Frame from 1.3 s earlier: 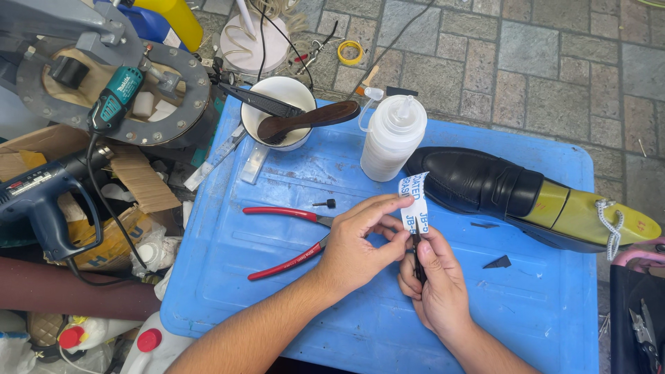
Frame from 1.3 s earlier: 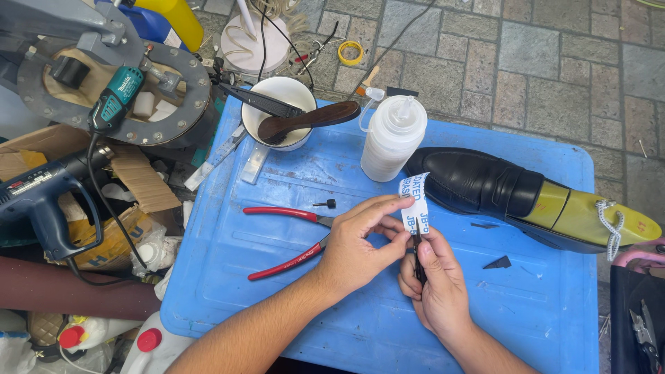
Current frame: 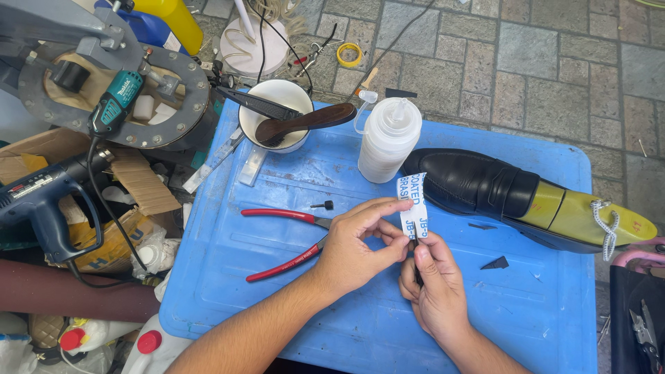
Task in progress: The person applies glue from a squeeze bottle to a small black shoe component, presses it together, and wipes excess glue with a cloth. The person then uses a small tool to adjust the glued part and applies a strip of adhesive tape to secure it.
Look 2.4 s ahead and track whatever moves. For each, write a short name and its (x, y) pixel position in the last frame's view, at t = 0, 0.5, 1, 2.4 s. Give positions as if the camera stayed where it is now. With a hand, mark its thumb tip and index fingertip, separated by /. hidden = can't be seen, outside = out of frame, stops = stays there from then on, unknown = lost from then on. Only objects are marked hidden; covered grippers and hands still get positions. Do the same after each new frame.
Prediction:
right hand: (425, 250)/(409, 234) (427, 252)/(408, 238) (426, 252)/(409, 238) (429, 251)/(416, 245)

